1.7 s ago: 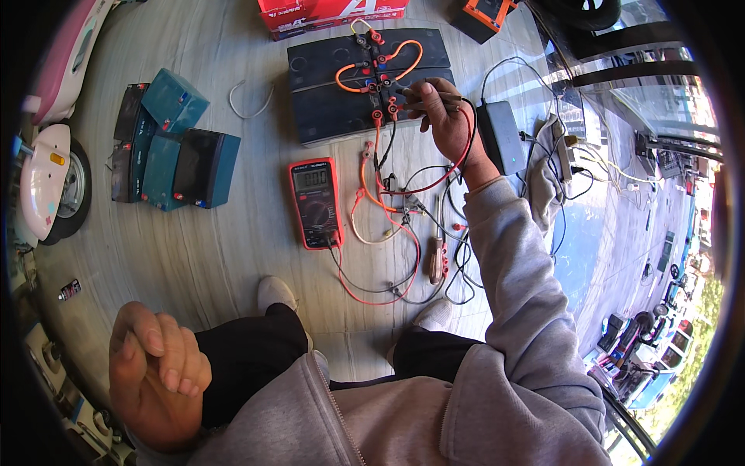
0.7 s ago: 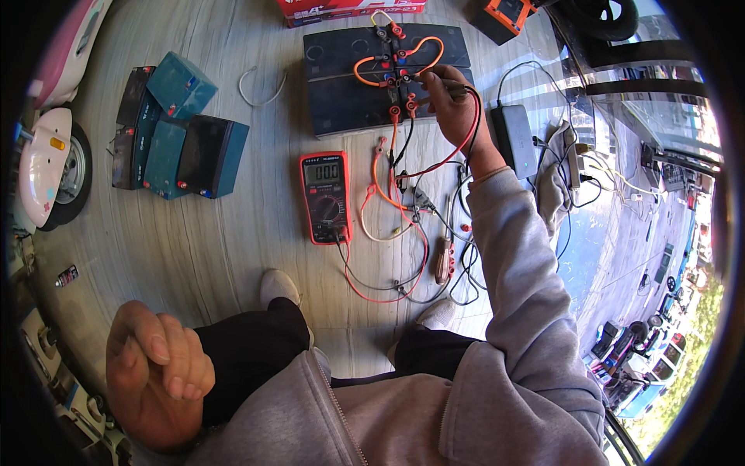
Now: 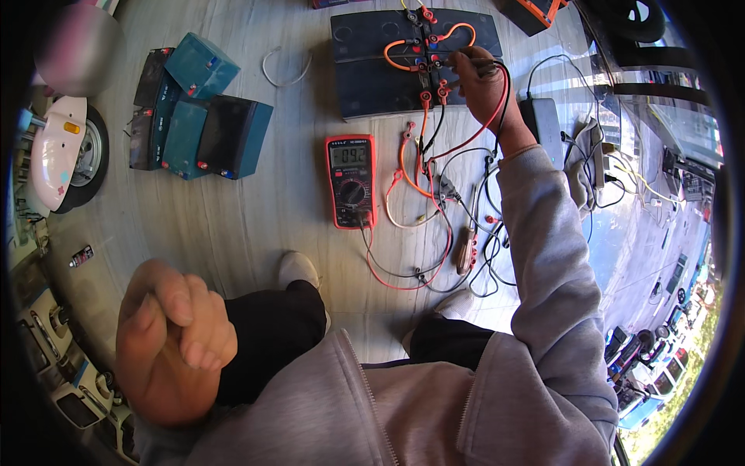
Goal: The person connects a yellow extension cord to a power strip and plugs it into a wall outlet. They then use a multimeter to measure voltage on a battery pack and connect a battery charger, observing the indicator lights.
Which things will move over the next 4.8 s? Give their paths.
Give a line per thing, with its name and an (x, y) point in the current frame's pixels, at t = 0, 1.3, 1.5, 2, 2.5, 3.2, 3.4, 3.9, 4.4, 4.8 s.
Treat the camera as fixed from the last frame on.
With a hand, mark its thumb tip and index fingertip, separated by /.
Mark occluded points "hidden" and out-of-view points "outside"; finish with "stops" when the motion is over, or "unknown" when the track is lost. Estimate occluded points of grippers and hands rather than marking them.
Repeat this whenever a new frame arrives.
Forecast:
red and black multimeter probes with leads: (473, 64) (487, 84) (502, 195) (362, 294) (268, 281) (315, 261) (316, 271) (320, 270) (320, 267) (323, 258)
black mains plug of the single-light charger: (610, 178) (610, 178) (610, 178) (610, 178) (610, 178) (602, 164) (599, 166) (592, 170) (535, 68) (535, 68)
left hand: (136, 294)/(178, 307) (247, 349)/(259, 277) (390, 326)/(405, 212) (385, 275)/(362, 321) (260, 299)/(245, 290) (321, 278)/(312, 251) (322, 290)/(315, 266) (324, 290)/(321, 275) (325, 291)/(314, 272) (329, 283)/(315, 263)
right hand: (454, 57)/(452, 58) (464, 72)/(462, 74) (471, 178)/(475, 163) (426, 282)/(430, 276) (395, 284)/(394, 269) (601, 175)/(602, 170) (598, 173)/(597, 172) (596, 177)/(603, 177) (612, 185)/(619, 173) (545, 234)/(551, 223)

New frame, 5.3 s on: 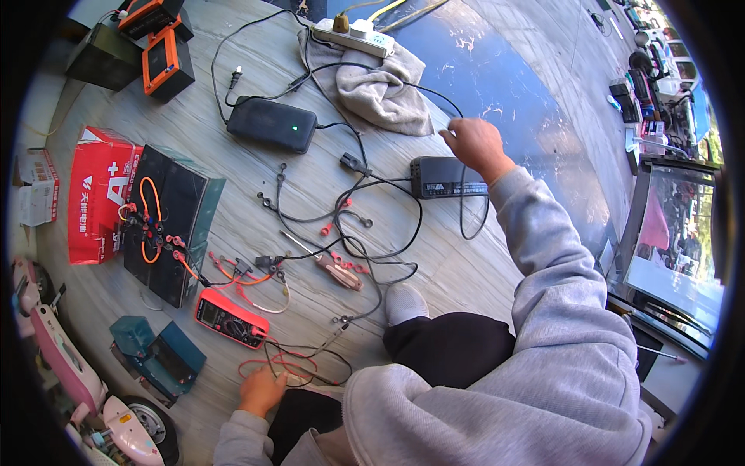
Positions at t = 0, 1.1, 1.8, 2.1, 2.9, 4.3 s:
red and black multimeter probes with leads: (272, 367) (277, 367) (275, 367) (278, 370) (270, 359) (309, 365)
black mains plug and cord of the multi-light charger: (298, 82) (399, 30) (391, 39) (390, 45) (389, 46) (380, 36)
black charger output connector with cable: (353, 163) (353, 163) (353, 163) (353, 163) (353, 163) (264, 280)
left hand: (287, 377)/(269, 374) (295, 382)/(283, 380) (293, 383)/(283, 381) (295, 381)/(286, 380) (283, 369)/(270, 364) (235, 270)/(253, 258)
right hand: (445, 136)/(454, 136) (407, 22)/(410, 19) (393, 31)/(396, 27) (393, 42)/(395, 36) (393, 43)/(395, 42) (288, 278)/(278, 262)

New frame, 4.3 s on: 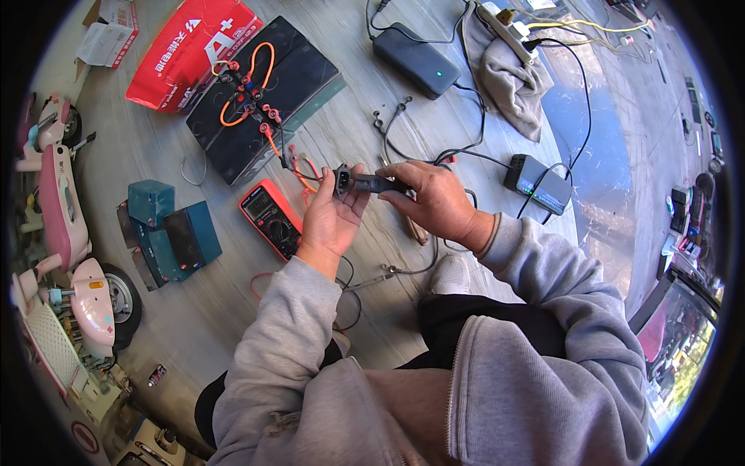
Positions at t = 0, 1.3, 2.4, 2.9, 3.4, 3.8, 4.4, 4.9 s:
black charger with a row of indicator lights: (538, 184) (538, 184) (533, 184) (487, 142) stops
black charger output connector with cable: (372, 183) (329, 197) (344, 156) stops
black battery charging socket with orange wires: (342, 182) (319, 197) (332, 163) stops
left hand: (323, 169)/(345, 167) (308, 184)/(338, 174) (317, 189)/(335, 190) (322, 189)/(338, 191) (324, 187)/(340, 190) (326, 188)/(341, 191) (330, 189)/(345, 191) (332, 189)/(347, 192)
right hand: (388, 196)/(385, 175) (342, 210)/(345, 197) (550, 216)/(567, 177) (498, 180)/(522, 148) stops

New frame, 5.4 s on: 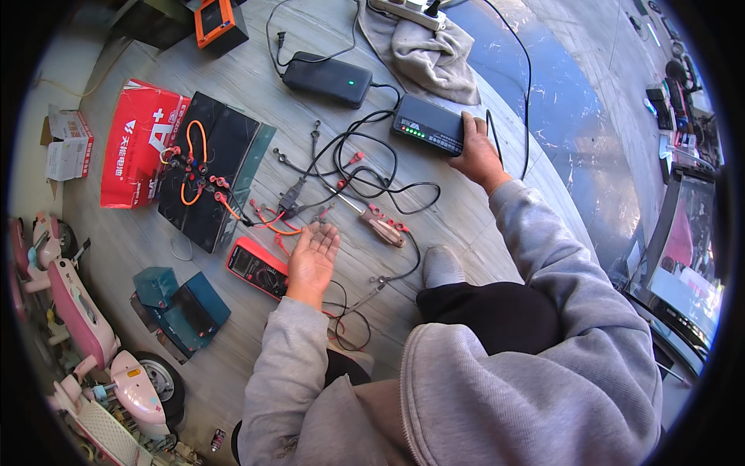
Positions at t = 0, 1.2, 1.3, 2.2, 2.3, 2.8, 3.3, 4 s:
black charger with a row of indicator lights: (430, 125) (429, 125) (429, 126) (437, 142) (449, 144) stops
black charger output connector with cable: (292, 195) (292, 195) (292, 195) (292, 195) (292, 195) (303, 213) (314, 224) (311, 229)
black battery charging socket with orange wires: (285, 204) (285, 204) (285, 204) (285, 204) (285, 204) (294, 219) (307, 223) (308, 225)
left hand: (303, 227)/(317, 224) (305, 227)/(319, 224) (306, 227)/(319, 224) (303, 227)/(315, 223) (303, 227)/(316, 222) (296, 225)/(310, 219) (302, 204)/(320, 218) (300, 211)/(312, 220)
right hand: (453, 158)/(468, 112) (450, 161)/(467, 113) (450, 161)/(467, 113) (440, 166)/(442, 117) (387, 175)/(370, 137) (322, 212)/(323, 201) (332, 228)/(336, 215) (325, 234)/(336, 224)

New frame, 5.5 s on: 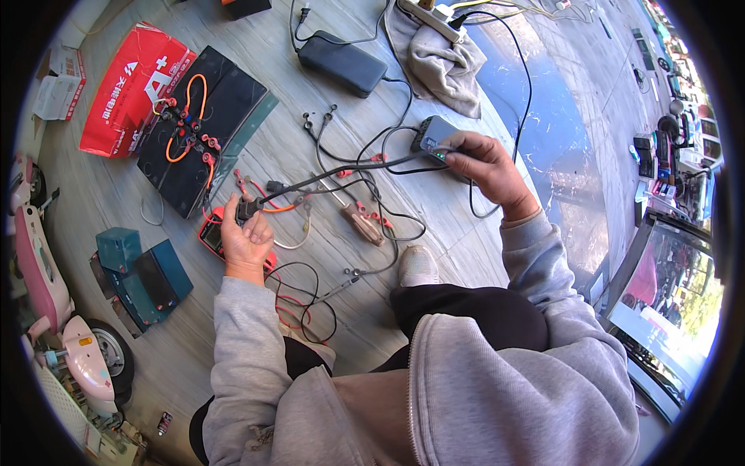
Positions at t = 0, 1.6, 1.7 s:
black charger output connector with cable: (248, 209) (293, 206) (293, 207)
black battery charging socket with orange wires: (275, 188) (282, 207) (282, 209)
left hand: (230, 195)/(244, 198) (274, 188)/(290, 199) (273, 188)/(288, 199)
right hand: (449, 161)/(441, 155) (308, 224)/(308, 214) (307, 222)/(307, 215)

